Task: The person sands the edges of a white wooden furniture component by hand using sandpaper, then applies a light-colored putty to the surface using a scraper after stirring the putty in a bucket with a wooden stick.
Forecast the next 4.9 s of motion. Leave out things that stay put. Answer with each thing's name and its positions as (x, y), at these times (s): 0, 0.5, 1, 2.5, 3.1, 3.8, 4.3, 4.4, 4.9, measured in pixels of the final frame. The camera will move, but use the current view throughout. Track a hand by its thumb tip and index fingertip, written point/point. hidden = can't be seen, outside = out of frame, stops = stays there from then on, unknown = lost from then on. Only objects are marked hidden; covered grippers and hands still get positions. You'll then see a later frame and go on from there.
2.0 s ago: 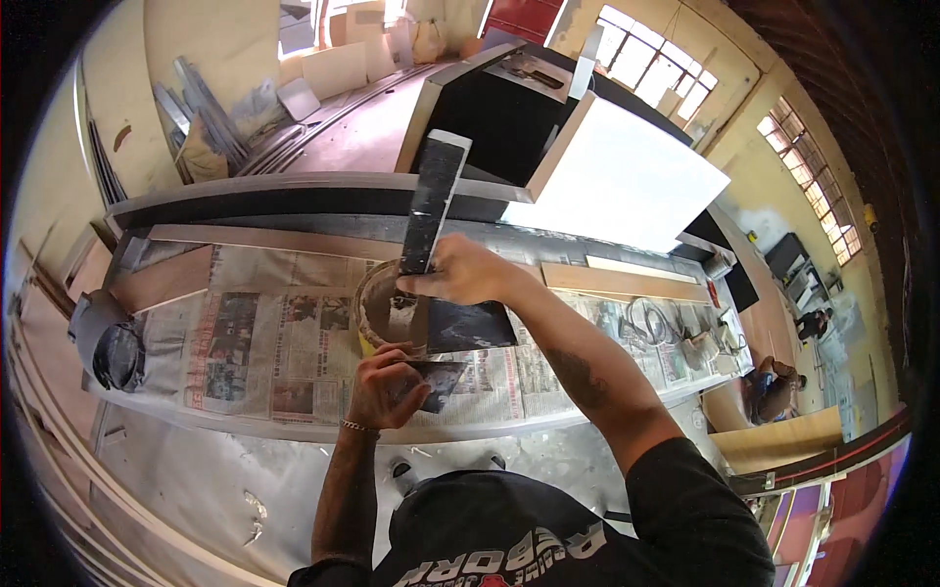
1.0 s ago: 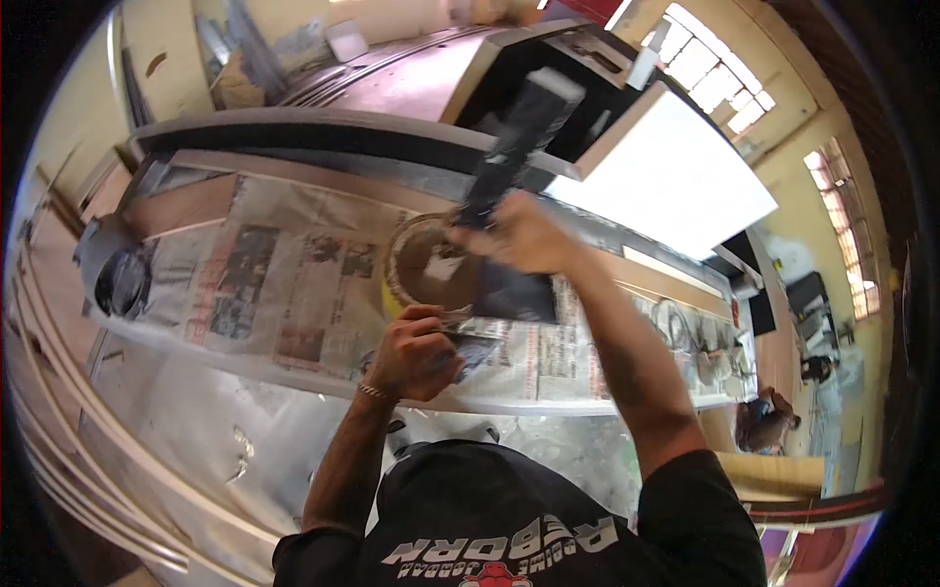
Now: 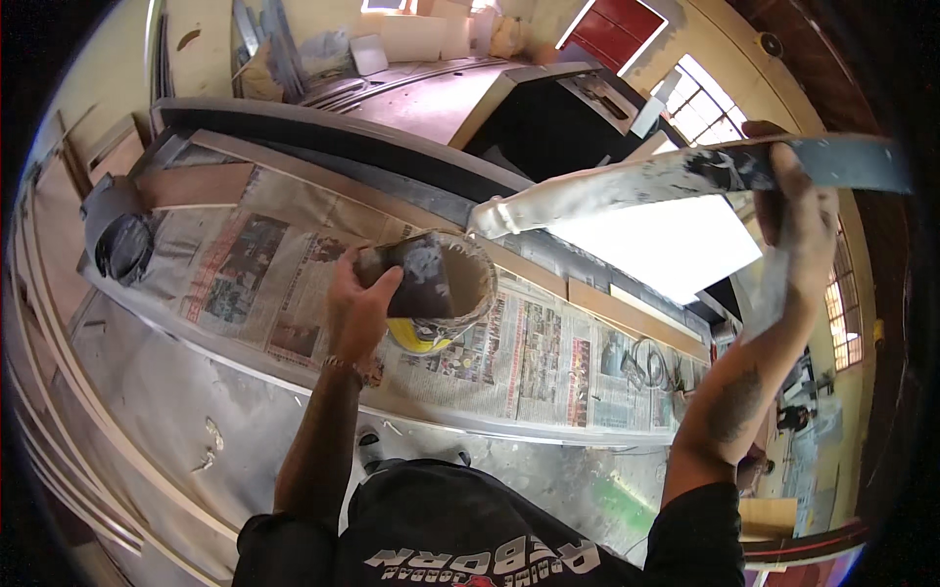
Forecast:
long black and wood stirring stick: (676, 175) (583, 287) (623, 258) (527, 182) stops
blue-grey metal putty scraper: (764, 291) (616, 395) (628, 369) (566, 413) (636, 378) (659, 324) (713, 212) stops
dark metal putty scraper: (411, 277) (419, 266) (443, 248) (567, 372) (572, 389) (590, 314) (461, 377) (466, 375) (517, 355)
left hand: (392, 265)/(371, 242) (407, 248)/(415, 251) (432, 254)/(425, 247) (542, 411)/(573, 406) (575, 364)/(575, 363) (591, 333)/(596, 326) (460, 378)/(465, 359) (460, 382)/(466, 362) (512, 356)/(519, 341)
right hand: (771, 143)/(747, 132) (609, 314)/(596, 277) (654, 252)/(660, 217) (586, 375)/(563, 365) (629, 405)/(647, 387) (671, 326)/(665, 313) (710, 216)/(715, 210) (709, 207)/(716, 207) (712, 223)/(719, 215)

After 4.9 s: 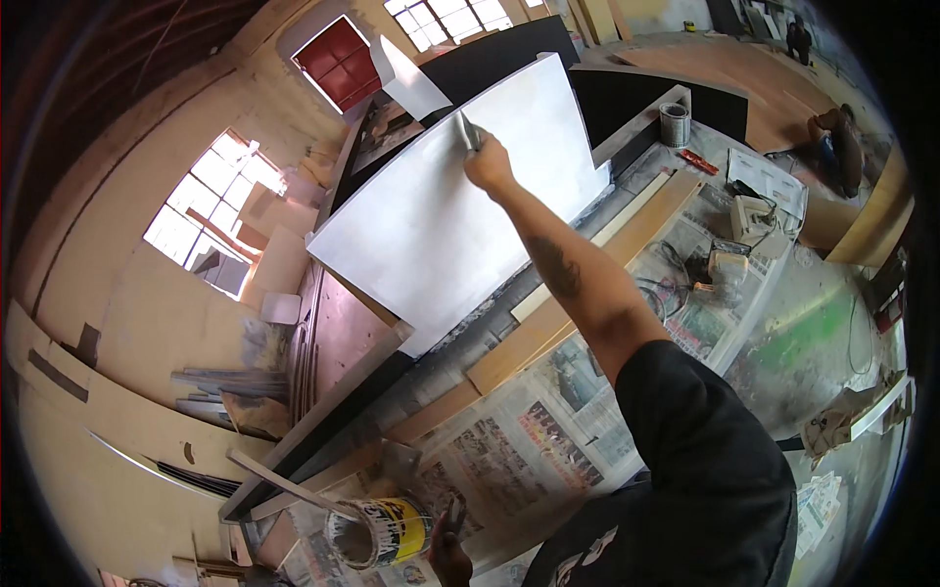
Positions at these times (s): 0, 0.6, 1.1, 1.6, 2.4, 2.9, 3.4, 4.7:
blue-grey metal putty scraper: (468, 134) (403, 170) (340, 226) (340, 355) (334, 240) (435, 491) (503, 420) (411, 167)
dark metal putty scraper: (454, 518) (446, 518) (443, 519) (411, 488) (421, 504) (410, 480) (451, 432) (433, 506)
left hand: (447, 526)/(447, 507) (440, 523)/(440, 507) (440, 528)/(436, 510) (388, 498)/(393, 483) (405, 512)/(407, 499) (420, 493)/(418, 482) (464, 458)/(465, 435) (422, 516)/(420, 503)
right hand: (472, 145)/(468, 123) (400, 187)/(410, 160) (336, 246)/(351, 211) (351, 357)/(324, 342) (345, 255)/(333, 225) (446, 483)/(408, 474) (519, 399)/(495, 391) (422, 180)/(416, 150)

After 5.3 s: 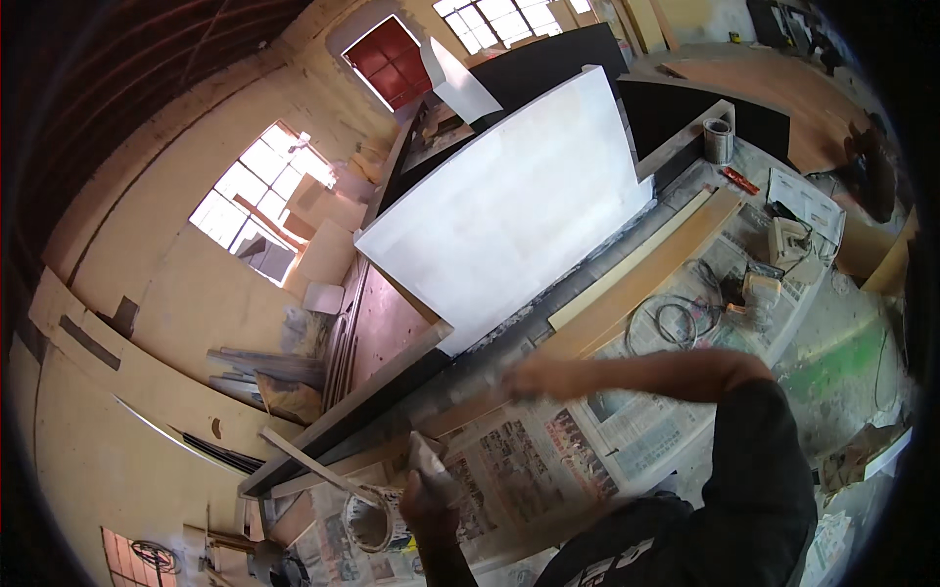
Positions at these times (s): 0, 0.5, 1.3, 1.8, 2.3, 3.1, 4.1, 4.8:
blue-grey metal putty scraper: (517, 384) (441, 209) (426, 228) (534, 450) (524, 237) (519, 155) (379, 253) (468, 211)
dark metal putty scraper: (432, 467) (438, 493) (431, 490) (451, 457) (461, 470) (473, 493) (455, 501) (454, 519)
left hand: (443, 471)/(425, 461) (413, 503)/(422, 497) (417, 498)/(422, 485) (439, 468)/(447, 452) (486, 470)/(491, 447) (466, 507)/(467, 484) (455, 515)/(454, 491) (456, 529)/(452, 505)
right hand: (527, 385)/(501, 377) (464, 205)/(443, 193) (444, 240)/(434, 217) (542, 458)/(523, 446) (542, 236)/(531, 230) (519, 169)/(518, 141) (389, 267)/(385, 230) (465, 230)/(464, 199)

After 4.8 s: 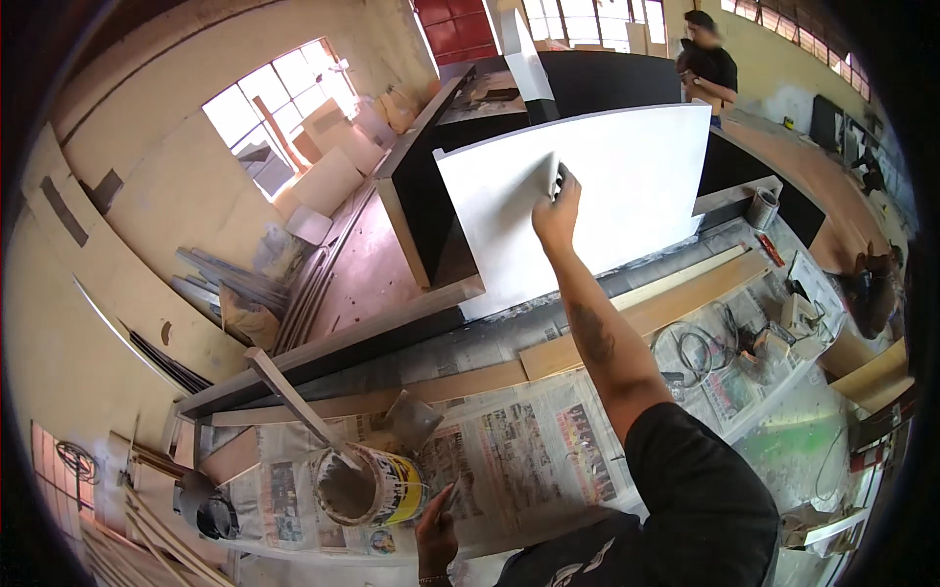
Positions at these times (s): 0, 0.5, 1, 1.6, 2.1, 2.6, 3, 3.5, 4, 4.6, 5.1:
blue-grey metal putty scraper: (555, 178) (446, 296) (555, 440) (626, 174) (588, 171) (584, 160) (577, 168) (562, 160) (461, 213) (545, 429) (624, 176)
dark metal putty scraper: (446, 500) (446, 458) (474, 418) (485, 468) (484, 475) (492, 470) (493, 466) (463, 488) (453, 460) (468, 425) (475, 481)
left hand: (446, 512)/(449, 484) (415, 468)/(424, 456) (462, 429)/(474, 410) (488, 472)/(502, 447) (479, 487)/(489, 461) (487, 481)/(496, 455) (486, 478)/(495, 451) (462, 497)/(465, 473) (445, 472)/(441, 455) (460, 436)/(460, 414) (479, 485)/(485, 459)
right hand: (544, 195)/(556, 164) (454, 311)/(432, 279) (566, 448)/(548, 432) (624, 185)/(623, 169) (589, 181)/(599, 154) (594, 169)/(599, 140) (589, 181)/(589, 150) (556, 175)/(573, 148) (470, 233)/(478, 197) (558, 419)/(540, 414) (622, 185)/(624, 170)

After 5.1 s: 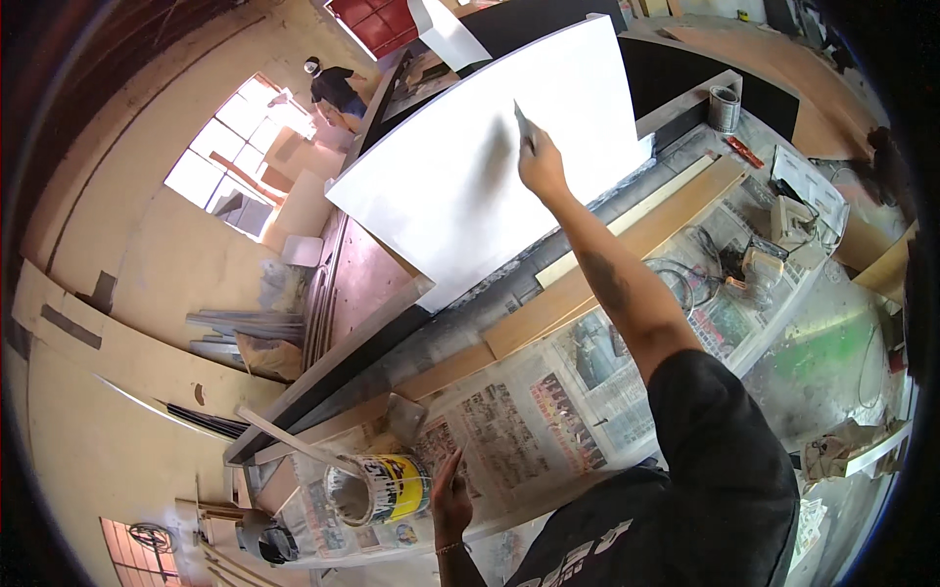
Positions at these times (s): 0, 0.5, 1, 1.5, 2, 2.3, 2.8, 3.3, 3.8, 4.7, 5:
blue-grey metal putty scraper: (524, 128) (526, 115) (402, 190) (389, 384) (571, 455) (537, 533) (492, 576) outside outside outside outside
dark metal putty scraper: (454, 470) (459, 464) (447, 472) (445, 489) (483, 484) (497, 531) outside outside outside outside outside
left hand: (459, 473)/(458, 448) (455, 477)/(452, 453) (443, 487)/(440, 463) (427, 494)/(426, 477) (454, 496)/(461, 478) (479, 535)/(481, 518) outside outside outside outside outside
right hand: (524, 138)/(523, 121) (519, 130)/(523, 101) (413, 206)/(411, 169) (409, 391)/(374, 370) (584, 467)/(551, 454) (565, 536)/(528, 533) (508, 577)/(485, 576) outside outside outside outside

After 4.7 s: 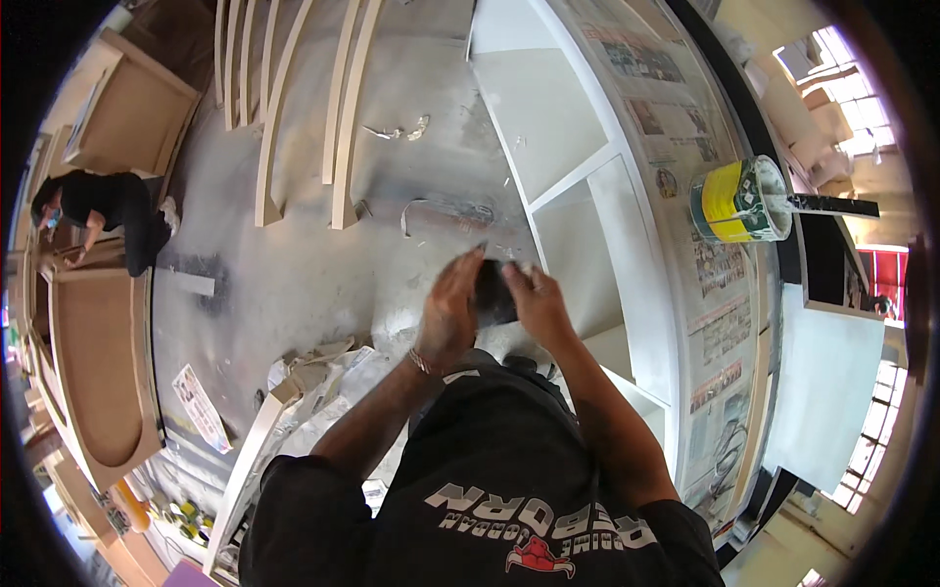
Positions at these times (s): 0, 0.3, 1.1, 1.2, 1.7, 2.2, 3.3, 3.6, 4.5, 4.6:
long black and wood stirring stick: (815, 205) (815, 205) (815, 205) (815, 205) (815, 205) (819, 203) (848, 200) (837, 204) (837, 197) (852, 187)
blue-grey metal putty scraper: (496, 292) (497, 281) (519, 265) (539, 266) (695, 274) (777, 219) (854, 236) (806, 232) (785, 225) (823, 232)
dark metal putty scraper: (476, 279) (472, 280) (412, 296) (424, 297) (524, 197) (726, 252) hidden hidden hidden hidden
left hand: (466, 281)/(475, 249) (459, 272)/(465, 244) (408, 299)/(419, 310) (413, 291)/(422, 302) (522, 184)/(529, 186) (740, 221)/(726, 214) (725, 236)/(714, 216) (728, 239)/(718, 220) (731, 232)/(725, 217) (736, 231)/(728, 216)
right hand: (509, 260)/(508, 273) (516, 255)/(516, 262) (527, 265)/(525, 254) (531, 273)/(532, 253) (704, 277)/(714, 262) (804, 188)/(795, 193) (865, 218)/(856, 228) (808, 210)/(806, 207) (810, 192)/(799, 207) (846, 192)/(831, 210)

